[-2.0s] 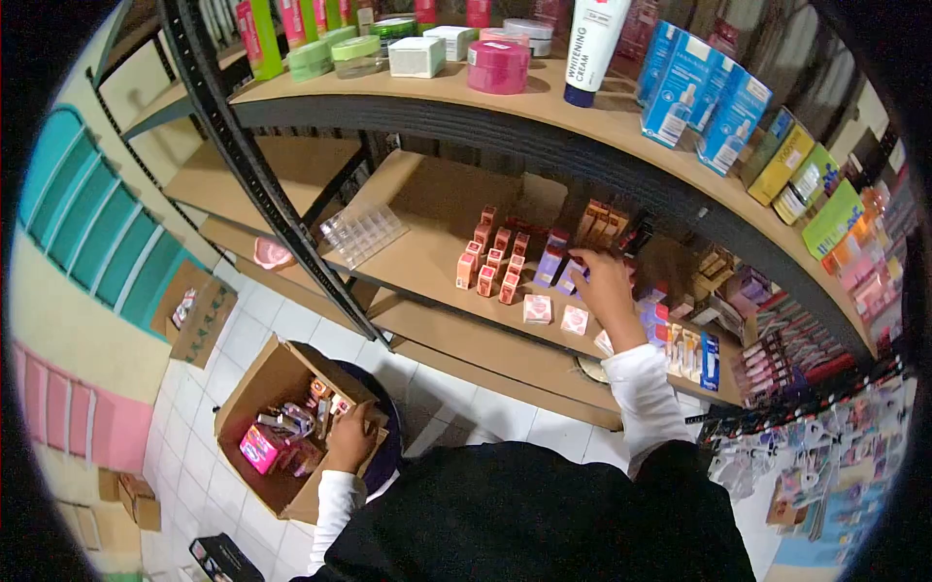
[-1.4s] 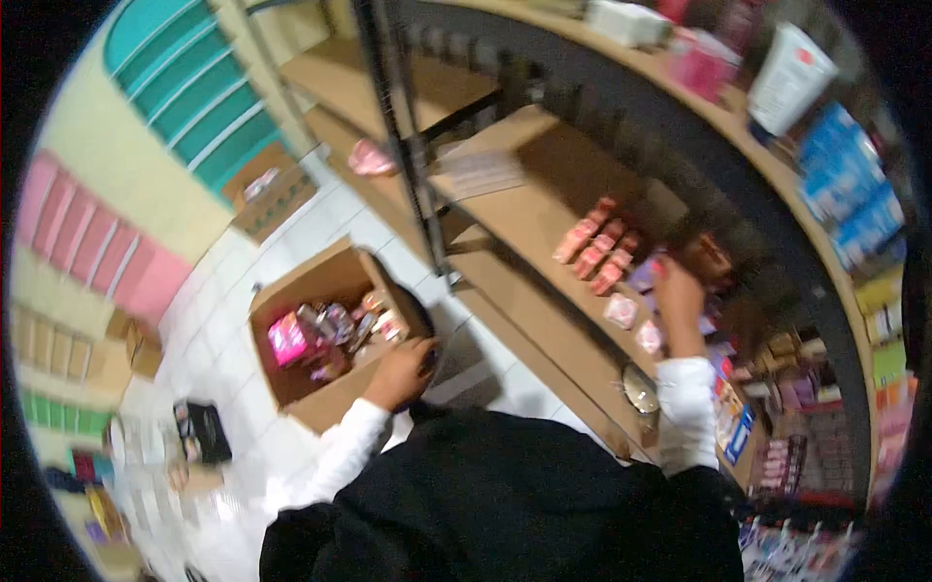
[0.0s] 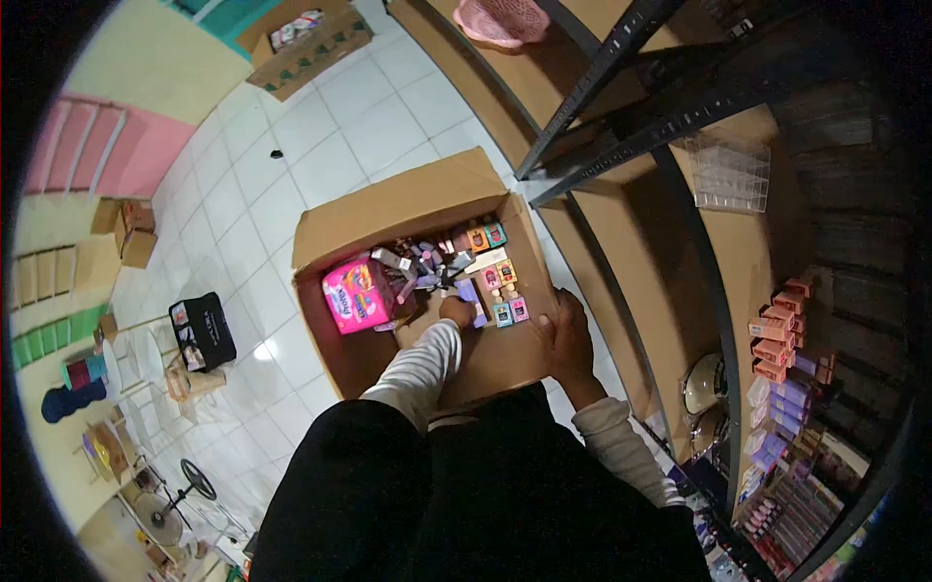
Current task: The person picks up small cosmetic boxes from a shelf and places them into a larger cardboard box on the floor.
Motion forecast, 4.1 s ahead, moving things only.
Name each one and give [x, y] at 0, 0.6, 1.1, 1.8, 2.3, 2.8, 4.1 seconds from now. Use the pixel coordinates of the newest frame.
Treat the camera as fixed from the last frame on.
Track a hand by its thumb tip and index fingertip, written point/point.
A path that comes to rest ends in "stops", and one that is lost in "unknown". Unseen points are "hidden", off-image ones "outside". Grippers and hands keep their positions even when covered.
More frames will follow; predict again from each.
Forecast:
purple cosmetic box with red top: [789, 393] [789, 393] [789, 393] [792, 396] [741, 448] [654, 410] [479, 322]
left hand: [474, 305]/[466, 308] [476, 297]/[477, 292] [471, 283]/[470, 274] [701, 421]/[716, 402] [738, 485]/[759, 456] [669, 447]/[668, 428] [484, 307]/[481, 303]
right hand: [546, 320]/[559, 290] [545, 318]/[560, 292] [678, 366]/[679, 350] [797, 414]/[812, 404] [762, 483]/[776, 460] [811, 362]/[818, 348] [524, 311]/[556, 276]

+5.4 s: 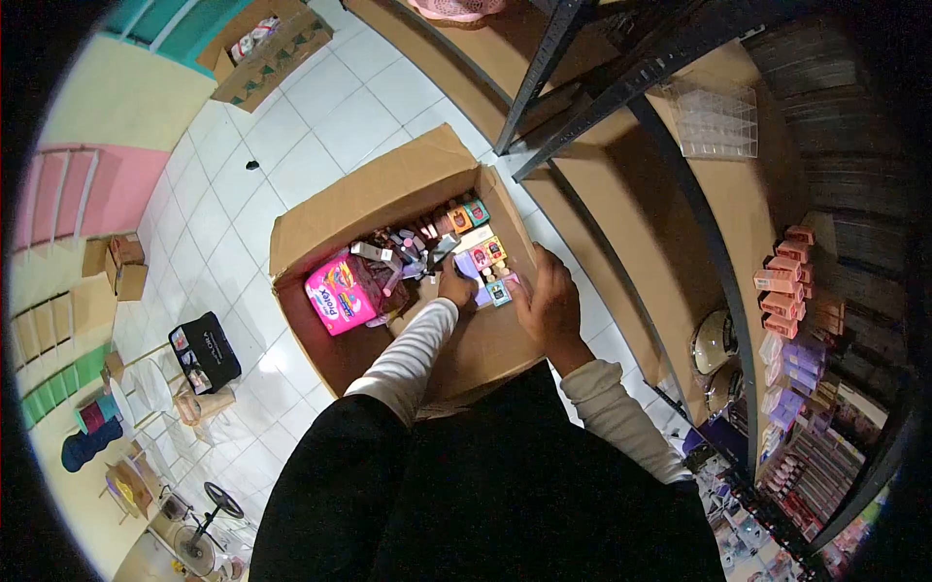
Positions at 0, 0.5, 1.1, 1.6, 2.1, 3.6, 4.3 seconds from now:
purple cosmetic box with red top: [801, 360] [801, 360] [801, 360] [801, 360] [801, 360] [732, 378] [655, 353]
left hand: [472, 284]/[448, 254] [474, 285]/[463, 267] [468, 279]/[463, 264] [472, 292]/[474, 286] [465, 285]/[462, 287] [758, 440]/[767, 414] [684, 412]/[681, 391]
right hand: [512, 283]/[540, 245] [512, 281]/[541, 245] [511, 280]/[541, 244] [511, 280]/[539, 244] [583, 311]/[603, 276] [796, 433]/[807, 418] [843, 388]/[850, 373]

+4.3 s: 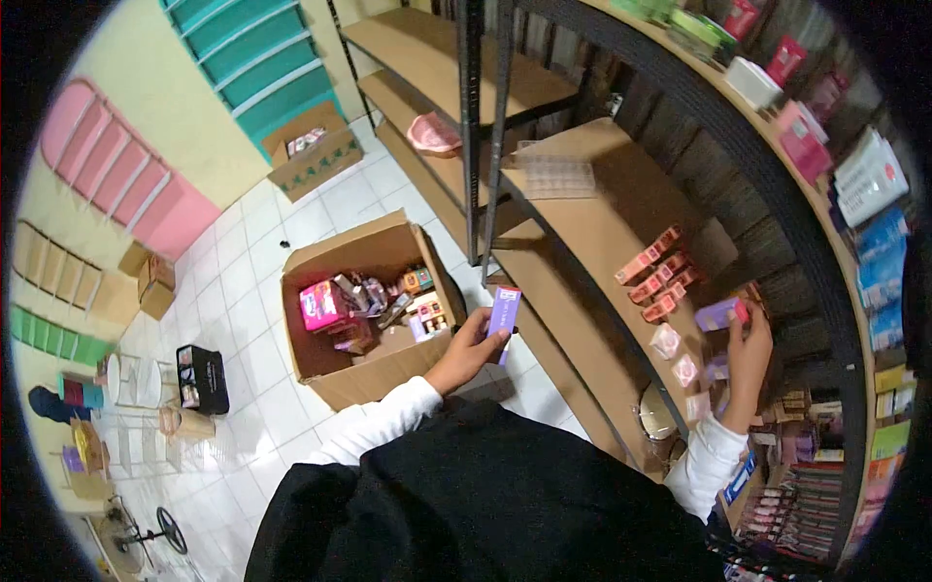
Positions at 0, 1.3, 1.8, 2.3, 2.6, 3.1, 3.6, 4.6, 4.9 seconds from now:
purple cosmetic box with red top: [504, 319] [421, 319] [450, 330] [447, 328] [447, 330] [433, 316] stops
purple cosmetic box with red top: [719, 313] [412, 317] hidden hidden hidden hidden hidden hidden hidden
purple cosmetic box with red top: [727, 369] [727, 369] [727, 369] [727, 369] [727, 369] [727, 369] [726, 366] [629, 363] [586, 338]
left hand: [505, 331]/[504, 319] [423, 320]/[423, 324] [449, 338]/[451, 332] [437, 318]/[437, 309] [441, 326]/[443, 328] [417, 293]/[417, 288] [515, 303]/[513, 299] [639, 384]/[645, 365] [601, 355]/[601, 342]
right hand: [732, 313]/[739, 301] [428, 293]/[440, 279] [427, 287]/[441, 278] [427, 289]/[441, 276] [427, 287]/[439, 277] [538, 289]/[544, 284] [737, 380]/[746, 376] [690, 369]/[693, 361] [744, 362]/[757, 346]

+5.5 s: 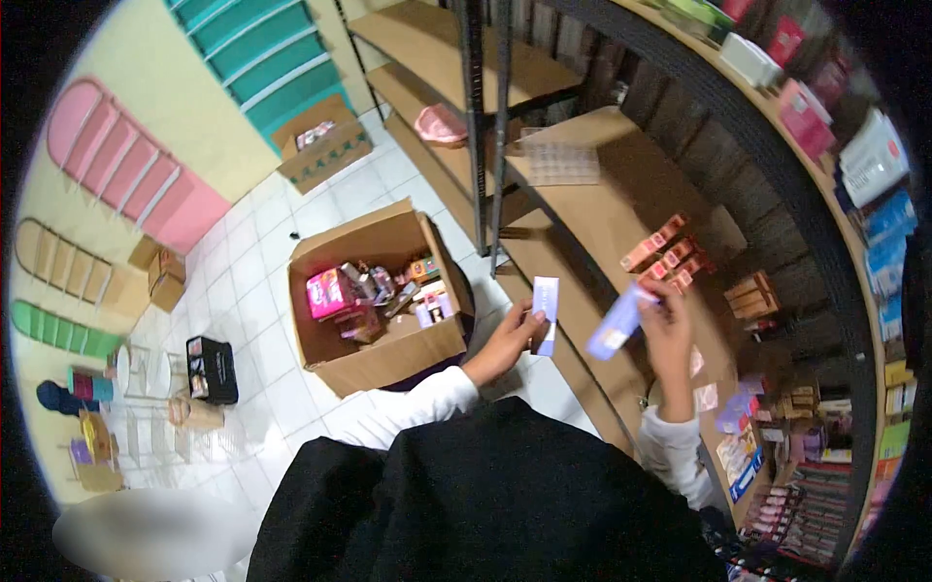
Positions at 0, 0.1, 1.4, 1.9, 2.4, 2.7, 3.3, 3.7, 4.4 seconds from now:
purple cosmetic box with red top: [543, 314] [527, 314] [445, 323] [441, 318] [441, 321] [439, 321] [436, 317] [442, 322] [441, 314]
purple cosmetic box with red top: [617, 323] [544, 318] [429, 317] [431, 319] [431, 321] [426, 313] hidden hidden hidden
left hand: [538, 314]/[541, 307] [518, 313]/[523, 302] [445, 324]/[442, 325] [434, 319]/[424, 316] [434, 320]/[428, 317] [430, 322]/[428, 320] [440, 292]/[431, 295] [446, 307]/[435, 305] [434, 314]/[428, 299]
right hand: [644, 304]/[649, 284] [554, 289]/[554, 276] [426, 301]/[436, 283] stops

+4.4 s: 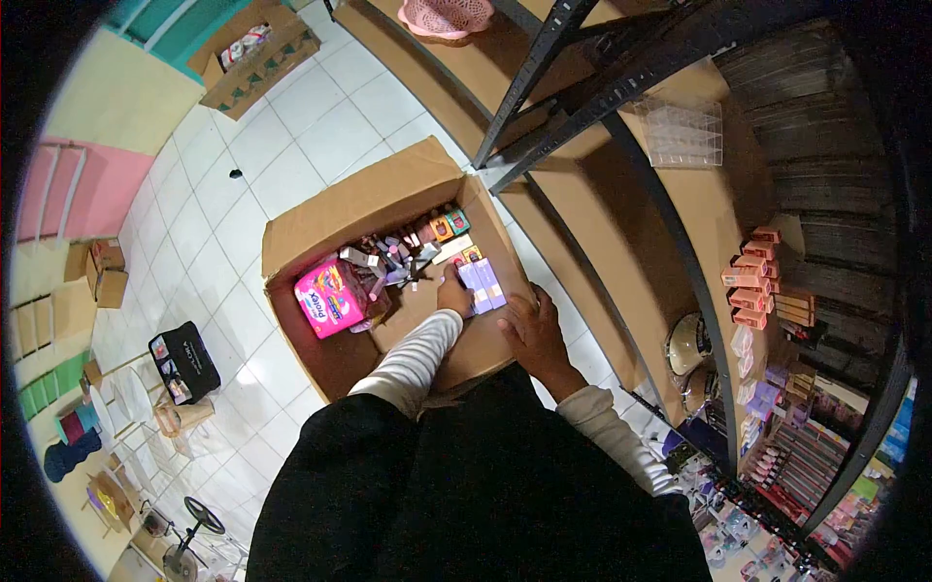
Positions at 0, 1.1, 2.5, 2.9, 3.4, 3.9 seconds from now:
small pink and white square box: [746, 391] [746, 391] [614, 367] [448, 280] [458, 250] [466, 247]
left hand: [471, 289]/[459, 268] [469, 275]/[457, 251] [631, 388]/[624, 364] [453, 279]/[443, 276] [455, 249]/[447, 257] [459, 243]/[457, 250]
right hand: [505, 323]/[516, 295] [720, 378]/[726, 362] [634, 413]/[643, 380] [529, 344]/[545, 298] [520, 328]/[537, 292] [519, 325]/[537, 289]

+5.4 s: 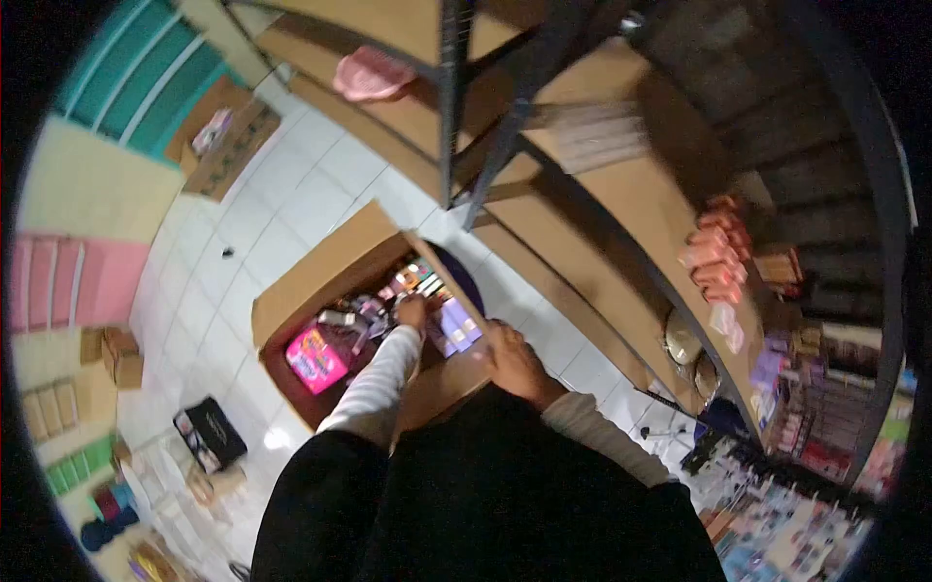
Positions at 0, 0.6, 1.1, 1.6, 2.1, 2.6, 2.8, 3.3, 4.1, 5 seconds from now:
small pink and white square box: [722, 316] [722, 316] [722, 319] [695, 377] [515, 362] [417, 332] [423, 314] [428, 293] [425, 295] hidden
left hand: [421, 296]/[426, 298] [509, 328]/[501, 308] [642, 378]/[645, 359] [670, 399]/[657, 369] [525, 382]/[508, 359] [410, 328]/[413, 329] [416, 312]/[420, 314] [439, 296]/[440, 301] [414, 299]/[419, 300] [518, 333]/[508, 310]
right hand: [480, 357]/[490, 322] [751, 356]/[768, 338] [725, 340]/[742, 308] [699, 402]/[709, 368] [585, 370]/[576, 346] [465, 366]/[460, 328] [465, 357]/[461, 324] [465, 356]/[460, 320] [473, 360]/[469, 327] [736, 358]/[751, 336]

